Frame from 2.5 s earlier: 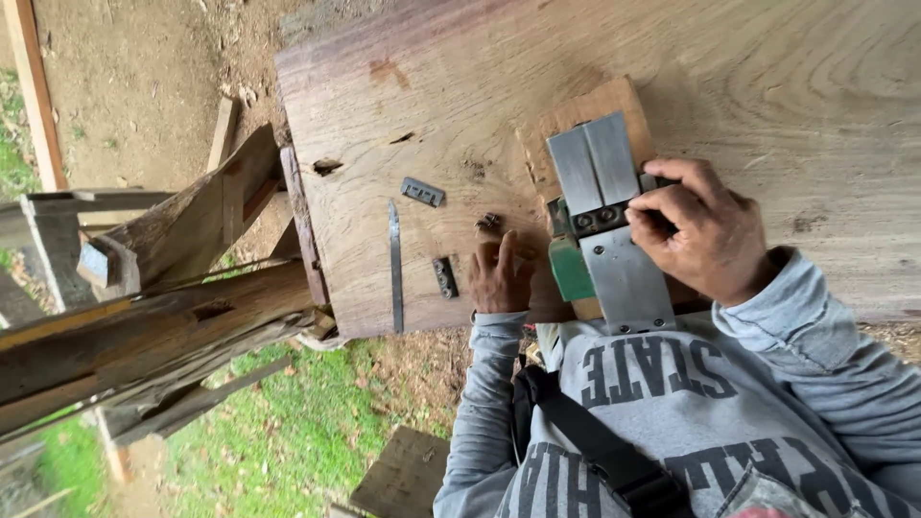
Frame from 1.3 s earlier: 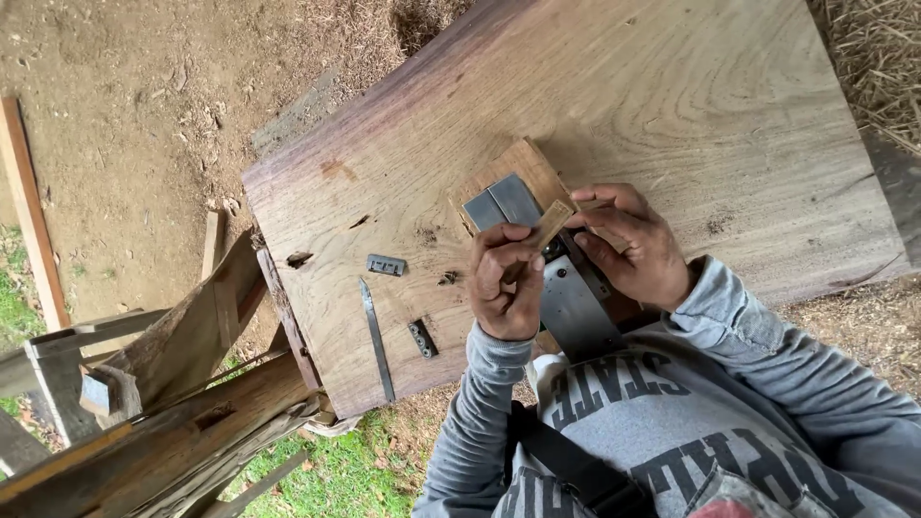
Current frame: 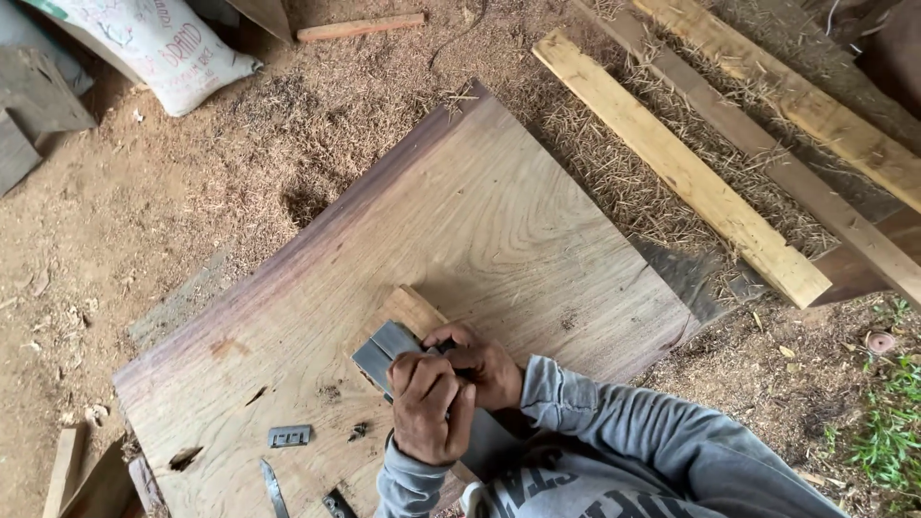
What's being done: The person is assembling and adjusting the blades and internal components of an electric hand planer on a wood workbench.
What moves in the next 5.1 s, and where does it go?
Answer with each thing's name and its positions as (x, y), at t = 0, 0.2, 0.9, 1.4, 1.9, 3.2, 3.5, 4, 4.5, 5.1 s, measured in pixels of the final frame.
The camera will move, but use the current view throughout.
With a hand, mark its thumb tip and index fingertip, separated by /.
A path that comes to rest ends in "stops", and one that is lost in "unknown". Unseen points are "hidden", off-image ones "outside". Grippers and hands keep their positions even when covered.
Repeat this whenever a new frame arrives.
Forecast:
socket wrench with wooden T-handle: (436, 360) (431, 383) (447, 364) (399, 401) (348, 476) (391, 429) (398, 426) (415, 415) (387, 430) (405, 435)
left hand: (474, 387)/(459, 377) (471, 383)/(423, 363) (428, 395)/(432, 361) (402, 412)/(384, 390) (360, 493)/(336, 479) (395, 440)/(374, 426) (401, 439)/(381, 426) (415, 430)/(397, 411) (411, 446)/(402, 412) (410, 447)/(388, 430)
right hand: (443, 393)/(432, 372) (435, 388)/(425, 372) (439, 381)/(443, 376) (447, 363)/(440, 340) (457, 361)/(446, 339) (457, 364)/(447, 342) (455, 361)/(447, 340) (452, 359)/(446, 343) (412, 426)/(395, 406) (411, 429)/(411, 419)

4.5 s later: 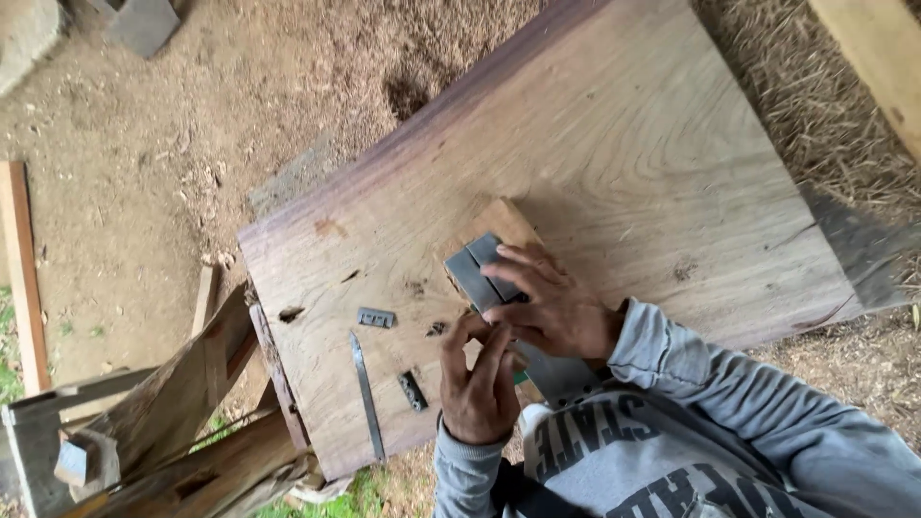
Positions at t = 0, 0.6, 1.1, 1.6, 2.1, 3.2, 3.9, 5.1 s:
green electric hand planer with metal sole: (515, 317) (528, 321) (529, 330) (526, 331) (528, 332) (530, 328) (533, 330) (522, 325)
socket wrench with wooden T-handle: (482, 331) (498, 339) (502, 339) (489, 337) (498, 328) (510, 321) (518, 325) (498, 324)
left hand: (503, 350)/(500, 317) (502, 351)/(483, 331) (495, 359)/(488, 334) (528, 343)/(494, 322) (513, 356)/(490, 310) (541, 333)/(503, 300) (540, 332)/(508, 298) (511, 338)/(528, 306)
right hand: (506, 332)/(492, 310) (504, 335)/(505, 326) (505, 341)/(502, 328) (505, 338)/(505, 329) (508, 340)/(510, 324) (520, 355)/(515, 325) (523, 337)/(518, 315) (517, 338)/(505, 314)

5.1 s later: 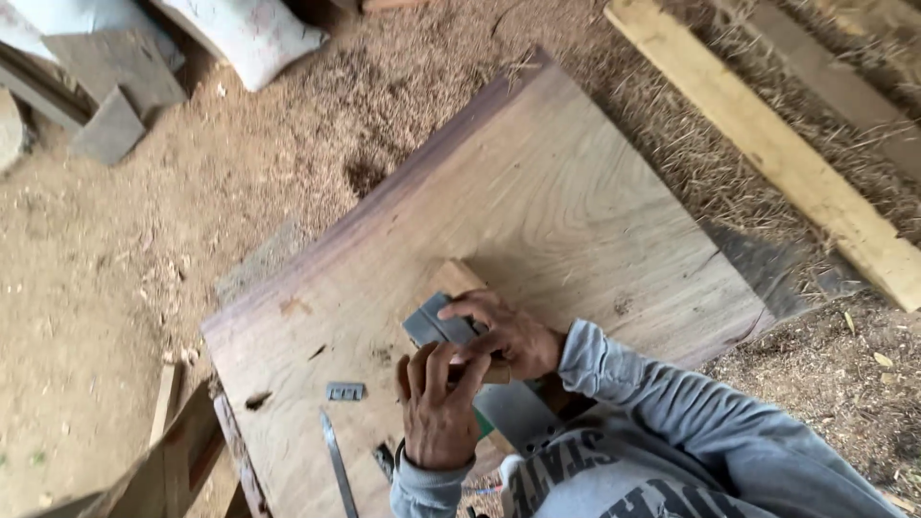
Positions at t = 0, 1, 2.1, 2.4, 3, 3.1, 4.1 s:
green electric hand planer with metal sole: (476, 371) (477, 375) (477, 372) (474, 368) (470, 356) (472, 355) (460, 361)
socket wrench with wooden T-handle: (453, 373) (460, 367) (474, 356) (474, 346) (470, 351) (471, 349) (432, 388)
left hand: (467, 385)/(479, 352) (488, 387)/(461, 366) (500, 361)/(462, 338) (489, 346)/(460, 341) (483, 343)/(453, 348) (484, 342)/(454, 343) (409, 378)/(422, 361)
right hand: (474, 385)/(460, 362) (469, 380)/(462, 365) (478, 367)/(473, 359) (479, 356)/(476, 348) (474, 324)/(465, 306) (475, 323)/(466, 306) (482, 328)/(470, 304)

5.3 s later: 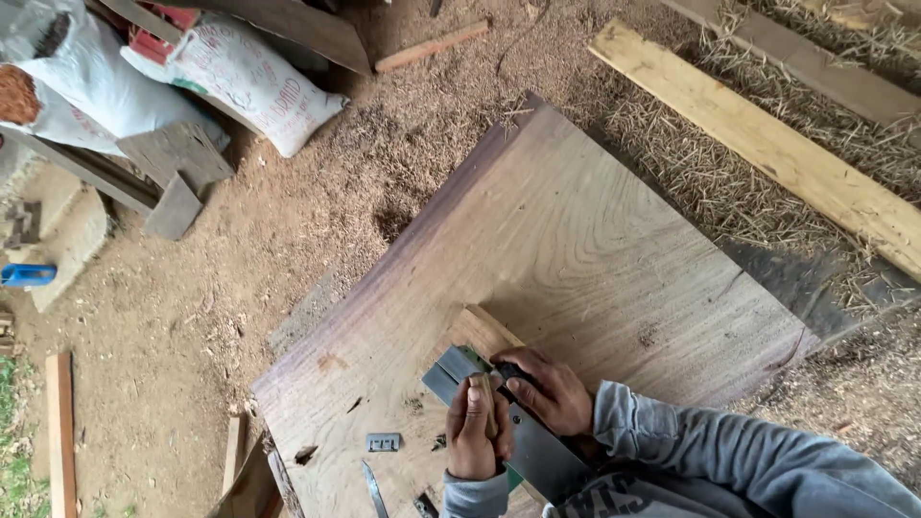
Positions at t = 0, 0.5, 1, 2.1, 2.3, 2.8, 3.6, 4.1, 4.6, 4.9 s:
green electric hand planer with metal sole: (504, 419) (506, 416) (509, 421) (507, 418) (507, 418) (489, 399) stops
socket wrench with wooden T-handle: (488, 404) (490, 398) (494, 397) hidden hidden (459, 419) (476, 401) hidden hidden hidden
left hand: (468, 387)/(495, 380) (478, 383)/(504, 383) (474, 379)/(500, 381) (523, 399)/(522, 379) (519, 399)/(517, 379) (433, 404)/(466, 395) (449, 388)/(476, 384) (461, 391)/(471, 377) (463, 392)/(481, 389) (470, 389)/(486, 383)
right hand: (512, 380)/(500, 356) (515, 379)/(501, 351) (507, 382)/(482, 358) (495, 406)/(486, 399) (497, 413)/(485, 391) (507, 371)/(493, 346) (509, 370)/(495, 348) (484, 452)/(436, 375) (492, 479)/(444, 401) (489, 475)/(449, 395)

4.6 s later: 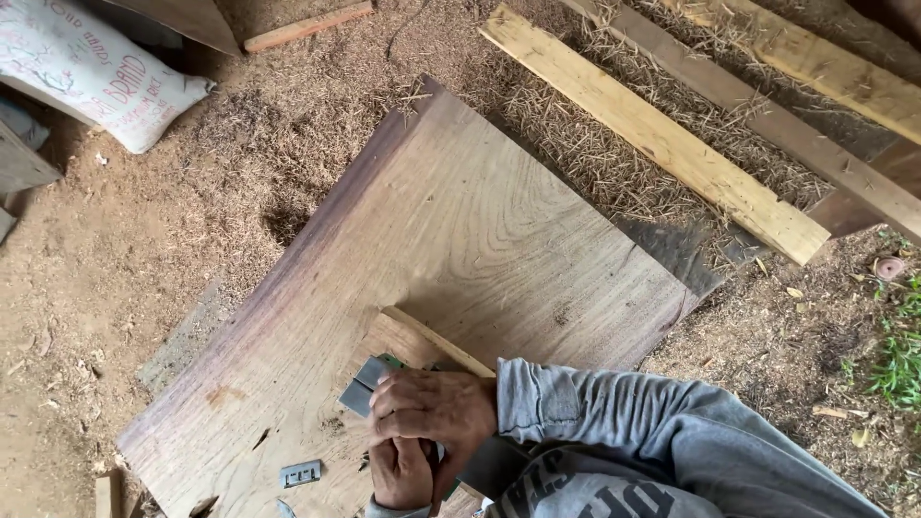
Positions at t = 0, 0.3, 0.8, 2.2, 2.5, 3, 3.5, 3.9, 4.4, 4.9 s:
green electric hand planer with metal sole: (420, 429) (423, 422) (418, 421) (437, 424) (438, 423) (437, 427) (439, 427) (445, 434) (448, 431) (449, 438)
socket wrench with wooden T-handle: hidden hidden (364, 472) (384, 440) (389, 437) (388, 442) (390, 430) (350, 494) outside (417, 508)
left hand: (396, 414)/(415, 405) (404, 410)/(420, 397) (326, 476)/(365, 445) (362, 429)/(401, 426) (373, 427)/(408, 428) (362, 434)/(401, 429) (374, 421)/(408, 430) (326, 486)/(370, 466) outside (416, 496)/(429, 505)
right hand: (439, 510)/(373, 442) (435, 507)/(378, 433) (421, 397)/(405, 355) (440, 381)/(425, 358) (441, 380)/(426, 357) (442, 381)/(428, 359) (444, 381)/(430, 359) (451, 383)/(435, 360) (453, 387)/(434, 364) (455, 392)/(436, 373)

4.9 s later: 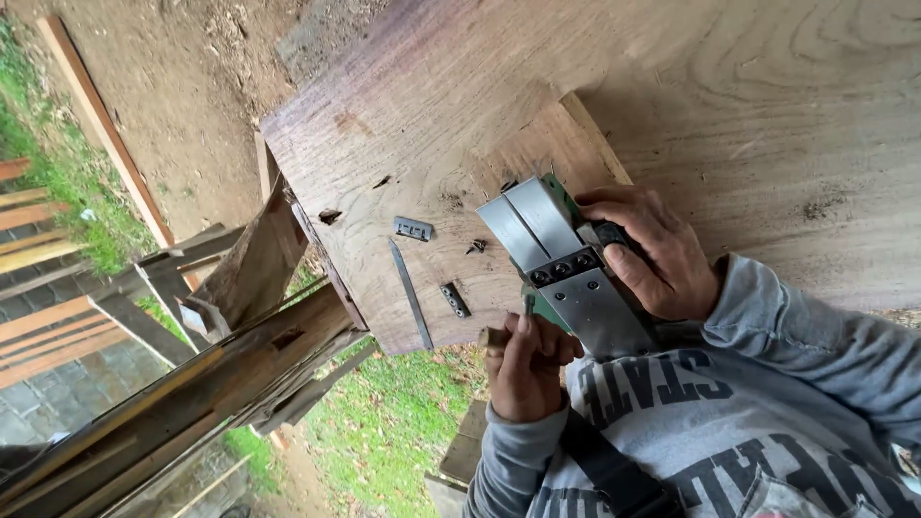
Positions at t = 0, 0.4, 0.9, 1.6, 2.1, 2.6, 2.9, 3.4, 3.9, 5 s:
green electric hand planer with metal sole: (568, 273) (571, 266) (570, 258) (575, 252) (576, 255) (575, 249) (576, 251) (578, 250) (577, 248) (572, 262)
socket wrench with wooden T-handle: (515, 337) (521, 318) (520, 314) (521, 315) (537, 305) (543, 308) (545, 310) (560, 296) (563, 296) (516, 316)
left hand: (518, 327)/(528, 338) (530, 304)/(536, 331) (510, 294)/(544, 318) (541, 298)/(547, 328) (516, 282)/(558, 318) (567, 279)/(575, 316) (575, 286)/(575, 322) (538, 276)/(584, 313) (568, 277)/(593, 309) (485, 302)/(534, 336)

